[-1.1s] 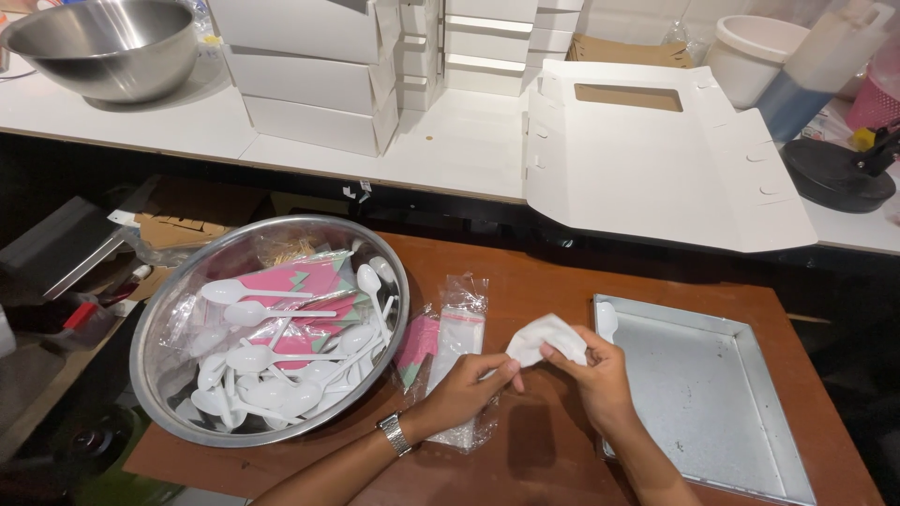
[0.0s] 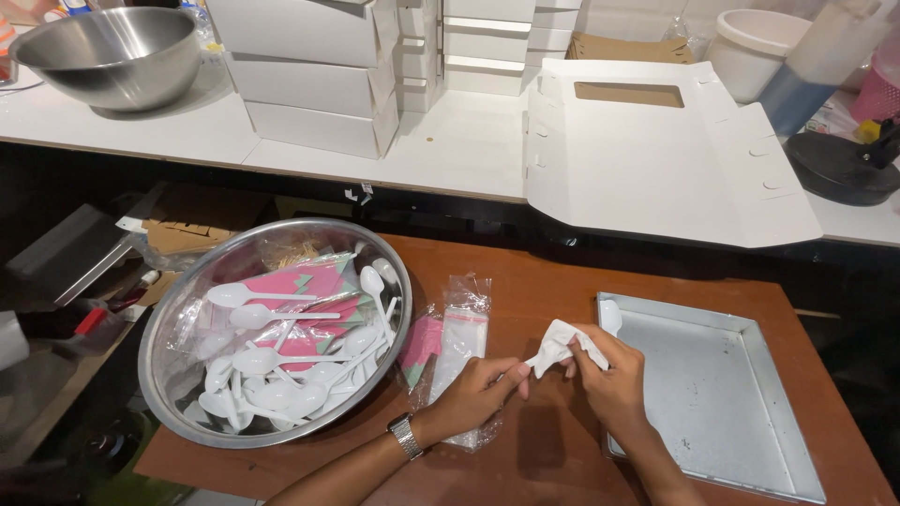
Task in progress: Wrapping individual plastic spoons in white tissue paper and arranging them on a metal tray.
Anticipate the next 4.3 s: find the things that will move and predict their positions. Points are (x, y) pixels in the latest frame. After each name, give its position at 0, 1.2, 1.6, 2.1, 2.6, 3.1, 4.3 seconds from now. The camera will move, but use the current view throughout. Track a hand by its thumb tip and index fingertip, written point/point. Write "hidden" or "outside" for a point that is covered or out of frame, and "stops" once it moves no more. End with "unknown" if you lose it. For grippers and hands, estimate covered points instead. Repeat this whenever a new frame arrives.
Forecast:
white plastic spoon: (529, 363) (495, 322) (502, 308) (527, 326) (527, 327) (498, 345) (494, 347)
white tissue paper: (562, 346) (523, 352) (553, 333) (541, 341) (527, 346) (511, 377) (534, 404)
left hand: (527, 365)/(520, 399) (518, 359)/(507, 363) (500, 338)/(503, 342) (510, 348)/(512, 365) (514, 355)/(510, 353) (504, 339)/(525, 336) (483, 324)/(508, 335)
right hand: (569, 338)/(560, 337) (549, 347)/(539, 332) (571, 330)/(564, 327) (581, 329)/(539, 316) (536, 361)/(516, 338) (518, 373)/(512, 376) (531, 379)/(518, 392)

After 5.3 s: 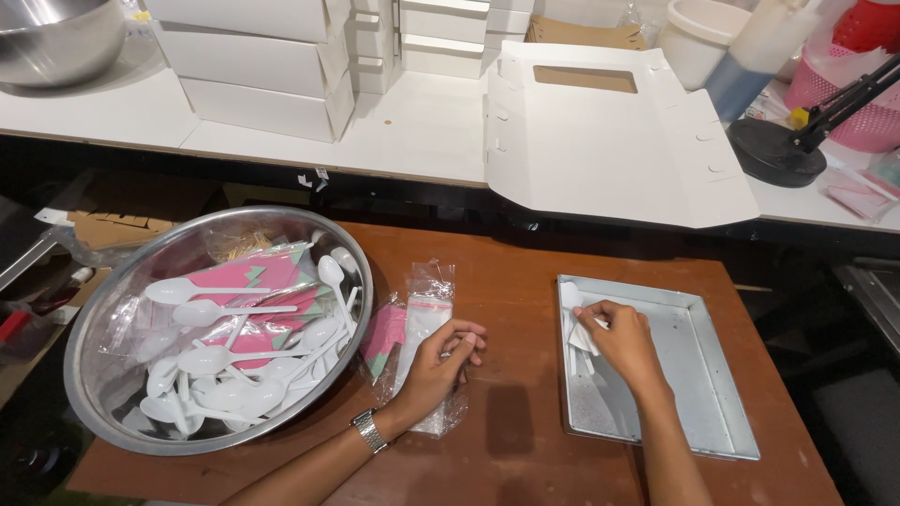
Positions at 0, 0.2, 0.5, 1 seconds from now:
right hand: (577, 309)/(580, 319) (583, 305)/(586, 322) (590, 309)/(594, 325) (575, 326)/(579, 289)

